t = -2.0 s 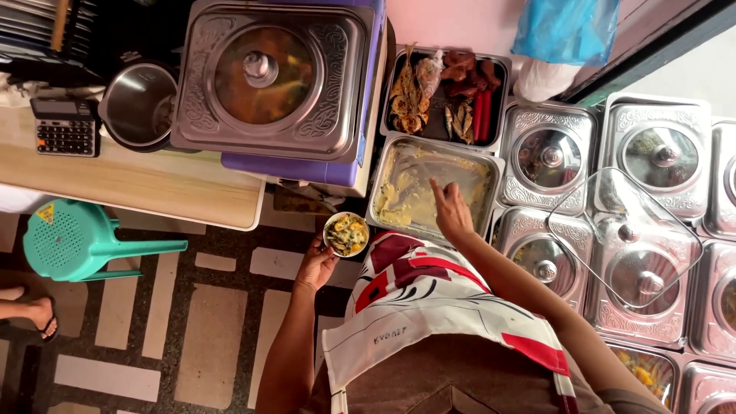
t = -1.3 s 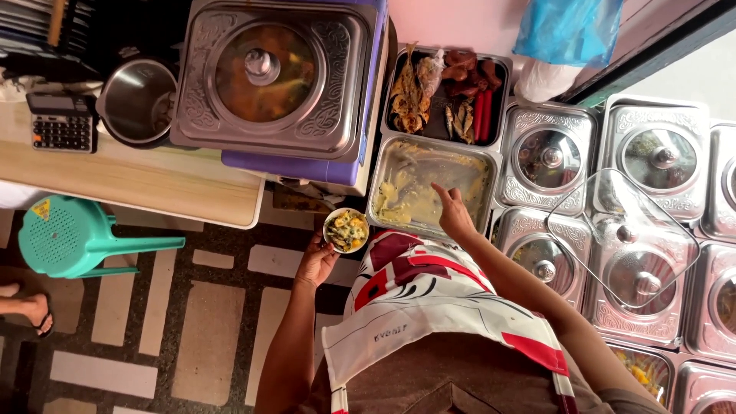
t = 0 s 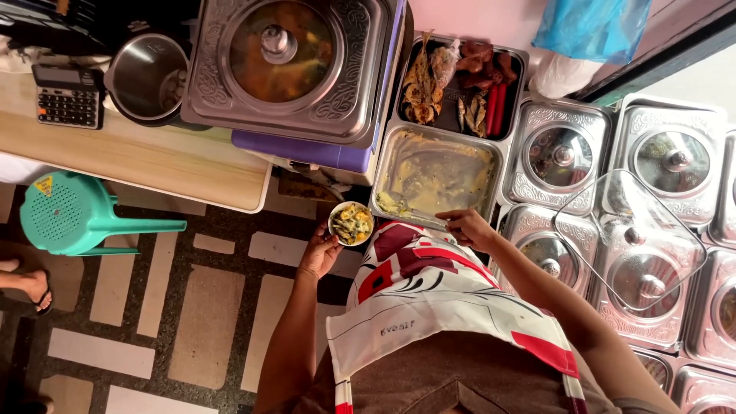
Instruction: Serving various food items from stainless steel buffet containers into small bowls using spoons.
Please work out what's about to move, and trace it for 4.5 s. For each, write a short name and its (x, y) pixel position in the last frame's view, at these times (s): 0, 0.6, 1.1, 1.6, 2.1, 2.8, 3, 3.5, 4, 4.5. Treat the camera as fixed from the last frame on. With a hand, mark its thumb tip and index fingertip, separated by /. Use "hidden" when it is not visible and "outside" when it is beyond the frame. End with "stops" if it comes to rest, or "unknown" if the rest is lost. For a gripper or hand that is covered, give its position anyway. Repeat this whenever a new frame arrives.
small bowl of vegetables: (351, 223) (405, 194) (413, 187) (397, 199) (365, 220) (351, 226) (349, 225) (351, 222) (351, 223) (374, 210)
long metal serving spoon: (416, 214) (445, 200) (455, 190) (493, 180) (458, 214) (416, 195) (415, 194) (418, 183) (415, 205) (436, 198)
left hand: (338, 236)/(332, 220) (389, 206)/(384, 187) (397, 196)/(392, 176) (380, 210)/(375, 189) (352, 231)/(346, 214) (338, 239)/(331, 226) (337, 238)/(330, 225) (339, 236)/(332, 223) (338, 238)/(331, 224) (362, 222)/(353, 205)
right hand: (449, 223)/(440, 215) (491, 224)/(475, 207) (514, 225)/(484, 208) (514, 211)/(501, 193) (490, 227)/(471, 220) (455, 205)/(436, 199) (451, 205)/(428, 201) (454, 195)/(437, 189) (453, 208)/(440, 203) (480, 213)/(460, 203)

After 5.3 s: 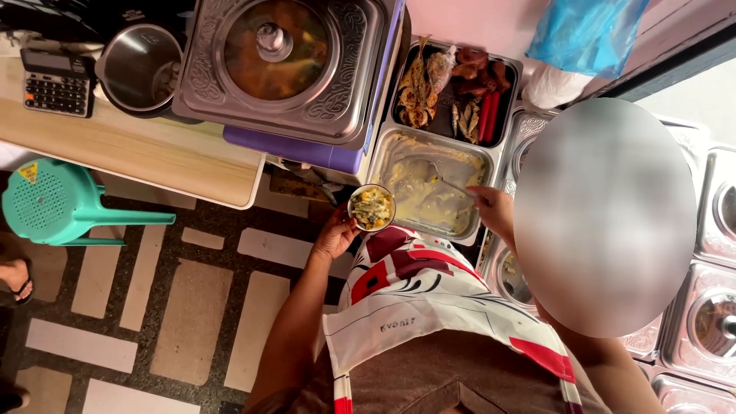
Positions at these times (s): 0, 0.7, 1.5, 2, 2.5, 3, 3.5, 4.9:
small bowl of vegetables: (371, 207) (341, 217) (348, 219) (375, 205) (350, 214) (337, 219) (336, 218) (463, 176)
long metal serving spoon: (449, 184) (455, 214) (417, 206) (414, 200) (423, 166) (410, 202) (415, 210) (432, 217)
left hand: (358, 221)/(351, 201) (330, 231)/(323, 216) (338, 233)/(330, 218) (362, 216)/(355, 196) (338, 225)/(331, 211) (326, 232)/(319, 218) (325, 231)/(318, 218) (422, 179)/(424, 159)
right hand: (479, 201)/(464, 190) (486, 219)/(463, 218) (455, 219)/(444, 208) (467, 218)/(444, 210) (450, 186)/(438, 176) (443, 209)/(426, 205) (449, 214)/(438, 206) (449, 238)/(450, 224)

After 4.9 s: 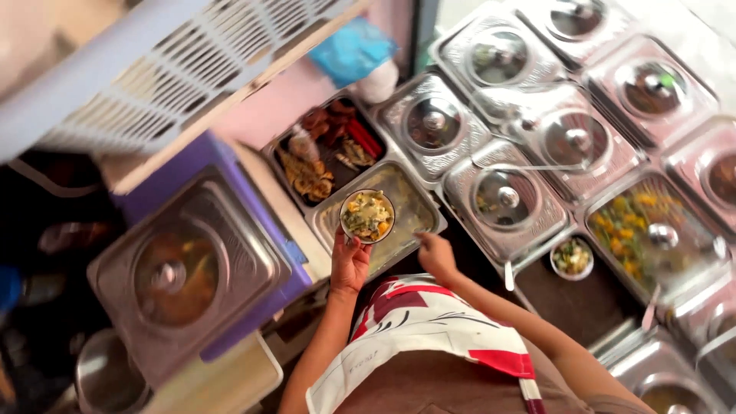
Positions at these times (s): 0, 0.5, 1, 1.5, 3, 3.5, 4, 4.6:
small bowl of vegetables: (367, 215) (438, 238) (588, 309) (618, 307) (606, 281) stops
long metal serving spoon: (401, 237) (380, 220) stops
clear glass lid with knob: (527, 123) (527, 123) (527, 123) (527, 123) (527, 123) (523, 113) (578, 143) (586, 304)
left hand: (356, 235)/(344, 219) (419, 247)/(417, 225) (553, 305)/(556, 285) (603, 301)/(603, 286) (367, 264)/(357, 268) (351, 267)/(341, 267) (371, 260)/(364, 256) (451, 274)/(442, 266)
right hand: (424, 242)/(414, 231) (466, 261)/(462, 249) (652, 334)/(609, 316) (659, 333)/(624, 317) (527, 190)/(532, 182) (511, 115)/(523, 99) (568, 143)/(582, 126) (578, 299)/(597, 292)

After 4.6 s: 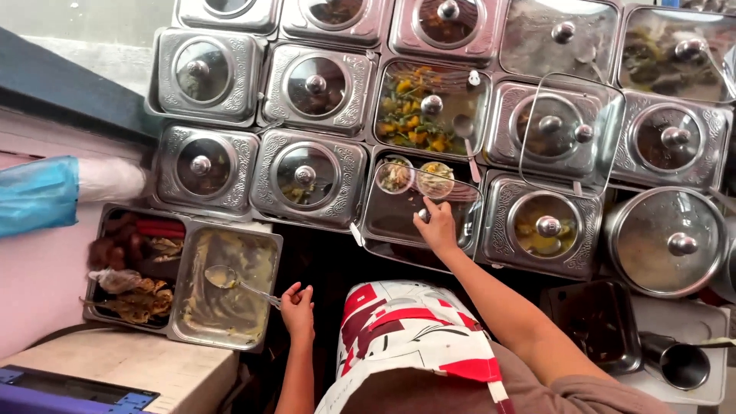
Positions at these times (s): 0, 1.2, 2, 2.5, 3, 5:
long metal serving spoon: (244, 286) (244, 286) (244, 286) (244, 286) (271, 237) hidden
steel tray with yellow sauce residue: (225, 285) (225, 285) (225, 285) (220, 278) (270, 239) (610, 337)
clear glass lid with knob: (422, 214) (423, 197) (413, 195) stops
embossed steel lid with round window: (305, 175) (310, 174) (256, 268) (264, 356) (253, 361) (399, 381)
left hand: (307, 287)/(300, 285) (315, 175)/(301, 166) (253, 278)/(232, 264) (249, 373)/(232, 359) (241, 378)/(225, 358) (408, 403)/(390, 390)
right hand: (415, 214)/(425, 196) (405, 195)/(426, 174) (295, 230)/(298, 229) (266, 241)/(267, 225) (342, 244)/(343, 228) (529, 330)/(522, 331)

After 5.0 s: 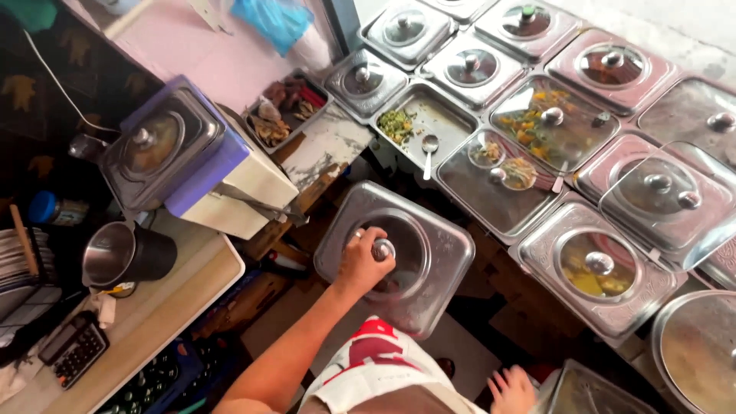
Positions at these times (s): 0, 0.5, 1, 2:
embossed steel lid with round window: (391, 255) (355, 172) (502, 291) outside
left hand: (389, 258)/(385, 238) (350, 170)/(346, 161) (439, 202)/(440, 184) (292, 325)/(282, 314)
right hand: (522, 372)/(514, 365) (405, 219)/(400, 221) (518, 384)/(520, 380) outside

